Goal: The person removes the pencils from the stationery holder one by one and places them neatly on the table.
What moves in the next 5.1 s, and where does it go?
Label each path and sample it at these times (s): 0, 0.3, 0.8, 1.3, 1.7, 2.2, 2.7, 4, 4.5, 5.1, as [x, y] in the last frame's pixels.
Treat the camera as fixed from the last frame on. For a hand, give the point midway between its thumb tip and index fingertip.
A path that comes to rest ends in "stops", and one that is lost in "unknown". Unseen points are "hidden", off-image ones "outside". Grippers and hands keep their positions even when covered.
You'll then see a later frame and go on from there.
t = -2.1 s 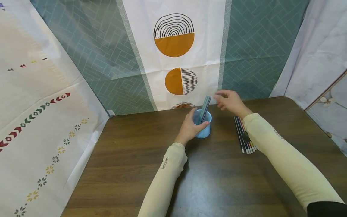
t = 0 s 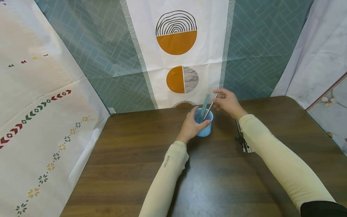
shiny lavender striped pencil: [209, 109] [210, 108] [211, 108] [213, 108] [215, 107] [220, 104] [226, 102] [239, 107] [247, 112] [255, 116]
right hand: [212, 95] [214, 94] [217, 94] [220, 94] [224, 93] [232, 90] [239, 89] [249, 91] [251, 93] [253, 96]

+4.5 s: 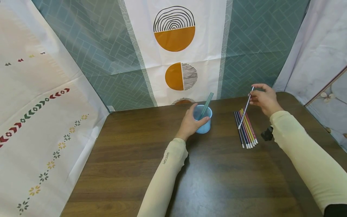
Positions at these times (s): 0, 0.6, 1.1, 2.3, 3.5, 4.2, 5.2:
shiny lavender striped pencil: [246, 108] [254, 112] [258, 117] [254, 124] [252, 124] hidden hidden
right hand: [250, 89] [252, 92] [254, 98] [248, 108] [245, 107] [213, 97] [209, 99]

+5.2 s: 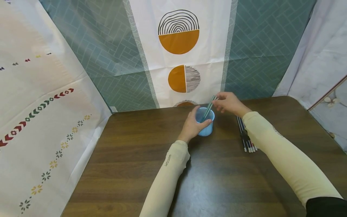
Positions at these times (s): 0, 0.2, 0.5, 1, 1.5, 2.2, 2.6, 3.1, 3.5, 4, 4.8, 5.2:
teal pencil: [210, 109] [210, 109] [210, 109] [215, 106] [216, 105] [220, 103] [222, 102] [228, 98] [231, 97] [238, 97] [244, 101] [249, 104]
right hand: [212, 102] [212, 102] [214, 102] [220, 98] [223, 95] [229, 93] [233, 89] [239, 86] [243, 85] [250, 85] [256, 88] [261, 89]

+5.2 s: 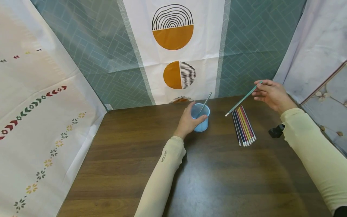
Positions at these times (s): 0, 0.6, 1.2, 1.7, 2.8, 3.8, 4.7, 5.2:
teal pencil: [243, 99] [260, 107] [261, 108] [260, 112] [253, 121] [250, 121] stops
right hand: [255, 84] [259, 85] [258, 86] [256, 92] [248, 106] [244, 107] [229, 95] [208, 95]

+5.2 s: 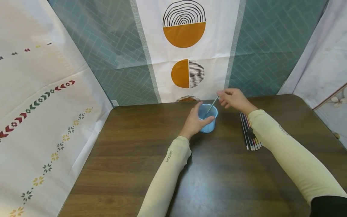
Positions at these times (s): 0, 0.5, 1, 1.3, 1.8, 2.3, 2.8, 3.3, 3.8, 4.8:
teal pencil: [211, 107] [212, 106] [214, 104] [216, 104] [219, 102] [224, 99] [232, 97] [247, 89] [248, 91] [254, 113]
right hand: [217, 95] [215, 101] [218, 97] [220, 96] [226, 93] [233, 91] [241, 85] [255, 77] [257, 79] [248, 94]

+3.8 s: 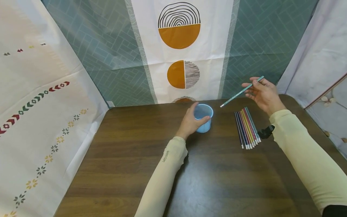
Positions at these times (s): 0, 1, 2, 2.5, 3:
teal pencil: [242, 92] [249, 113] [258, 123] [255, 123] [255, 123]
right hand: [250, 79] [242, 94] [253, 109] [250, 109] [248, 108]

